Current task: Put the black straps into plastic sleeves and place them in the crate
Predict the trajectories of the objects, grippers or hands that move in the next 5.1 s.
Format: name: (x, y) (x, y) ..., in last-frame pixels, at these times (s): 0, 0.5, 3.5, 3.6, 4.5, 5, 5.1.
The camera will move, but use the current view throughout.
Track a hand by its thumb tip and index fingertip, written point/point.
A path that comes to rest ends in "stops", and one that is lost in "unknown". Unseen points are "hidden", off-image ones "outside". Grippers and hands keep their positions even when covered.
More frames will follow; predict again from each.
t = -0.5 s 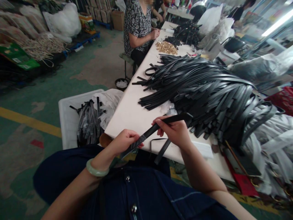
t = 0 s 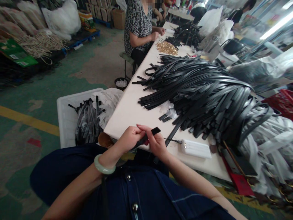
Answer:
black strap: (143, 141) (173, 115) hidden hidden hidden hidden hidden
clear plastic sleeve: (133, 149) (155, 117) hidden hidden hidden hidden hidden
clear plastic sleeve: hidden hidden (100, 152) (100, 158) (106, 145) (106, 143) (109, 147)
black strap: hidden hidden hidden hidden (148, 98) (158, 100) (157, 108)
left hand: (149, 132)/(149, 142) (117, 135)/(116, 139) (78, 115)/(82, 120) (98, 122)/(94, 122) (105, 137)/(107, 141) (109, 143)/(108, 145) (112, 146)/(109, 148)
right hand: (150, 127)/(141, 127) (197, 102)/(186, 108) unknown

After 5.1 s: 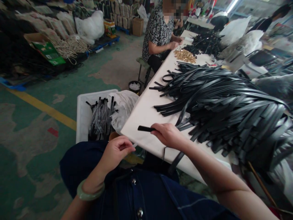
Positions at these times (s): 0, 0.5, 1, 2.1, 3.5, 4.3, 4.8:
clear plastic sleeve: (132, 149) (129, 151) (130, 151) (105, 139) (150, 154) (173, 124) (149, 147)
black strap: (182, 116) (182, 122) (182, 124) (163, 137) (166, 144) (184, 117) (156, 152)
left hand: (136, 148)/(132, 150) (132, 147)/(130, 148) (132, 147)/(130, 148) (142, 138)/(141, 139) (141, 160)/(146, 155) (154, 159)/(151, 151) (128, 123)/(129, 120)
right hand: (152, 131)/(152, 130) (150, 148)/(155, 151) (150, 149)/(154, 151) (162, 137)/(163, 138) (194, 116)/(186, 131) (201, 96)/(210, 112) (136, 122)/(133, 128)

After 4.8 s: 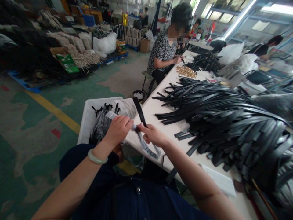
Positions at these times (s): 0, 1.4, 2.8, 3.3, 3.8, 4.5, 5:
clear plastic sleeve: (149, 151) (145, 163) (96, 126) (102, 119) hidden hidden hidden
black strap: (155, 154) (148, 167) (107, 123) (103, 114) hidden hidden hidden
clear plastic sleeve: hidden hidden hidden hidden (186, 124) (149, 148) (126, 130)
left hand: (131, 125)/(132, 123) (114, 123)/(116, 128) (29, 146)/(29, 156) unknown
right hand: (139, 124)/(135, 130) (136, 142)/(133, 137) (139, 110)/(136, 118) (123, 104)/(126, 101) (180, 129)/(183, 133) (163, 146)/(164, 135) (154, 139)/(151, 126)

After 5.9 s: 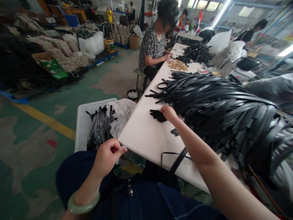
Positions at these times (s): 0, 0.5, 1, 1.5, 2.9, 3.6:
clear plastic sleeve: (122, 149) (123, 151) (130, 150) (135, 156) (139, 151) (160, 135)
black strap: (164, 111) (175, 119) (172, 121) (166, 128) (153, 138) (188, 126)
left hand: (126, 148)/(118, 154) (126, 150)/(119, 154) (130, 151)/(132, 153) (139, 147)/(139, 154) (143, 145)/(141, 150) (127, 157)/(124, 164)
right hand: (160, 110)/(160, 112) (148, 141)/(146, 142) (141, 146)/(144, 149) (147, 148)/(151, 146) (162, 128)/(154, 133) (230, 107)/(215, 113)

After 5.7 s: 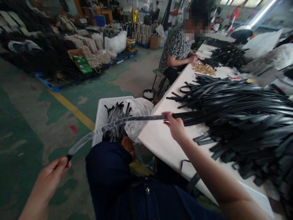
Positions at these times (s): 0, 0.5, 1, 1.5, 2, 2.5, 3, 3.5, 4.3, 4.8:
clear plastic sleeve: (114, 124) (112, 118) hidden hidden hidden hidden hidden hidden hidden hidden
black strap: (128, 119) (114, 114) hidden hidden hidden hidden hidden hidden hidden hidden
clear plastic sleeve: hidden hidden (206, 129) (156, 158) (148, 154) (141, 151) (149, 147) (151, 157) stops
black strap: hidden hidden hidden hidden (184, 117) (221, 130) (201, 130) (209, 133) (212, 131) (210, 131)

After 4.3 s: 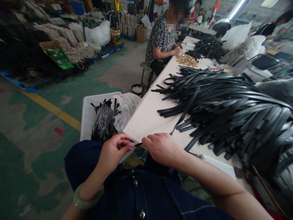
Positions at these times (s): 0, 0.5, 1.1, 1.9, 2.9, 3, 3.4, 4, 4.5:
clear plastic sleeve: (128, 152) (129, 151) (132, 149) (135, 143) (145, 143) (148, 142) (142, 144) (142, 145) (149, 143)
black strap: (182, 117) (180, 117) (180, 118) (179, 122) (168, 136) (157, 142) (157, 138) (159, 139) (162, 133)
left hand: (134, 147)/(130, 139) (134, 146)/(131, 139) (135, 147)/(136, 141) (140, 144)/(143, 136) (149, 143)/(152, 136) (153, 144)/(157, 137) (156, 136)/(155, 132) (148, 144)/(147, 144) (157, 135)/(153, 138)
right hand: (144, 145)/(147, 146) (144, 142)/(146, 144) (145, 146)/(144, 145) (156, 137)/(159, 139) (165, 136)/(168, 140) (163, 140)/(164, 142) (161, 136)/(164, 139) (167, 135)/(171, 139) (169, 132)/(168, 131)

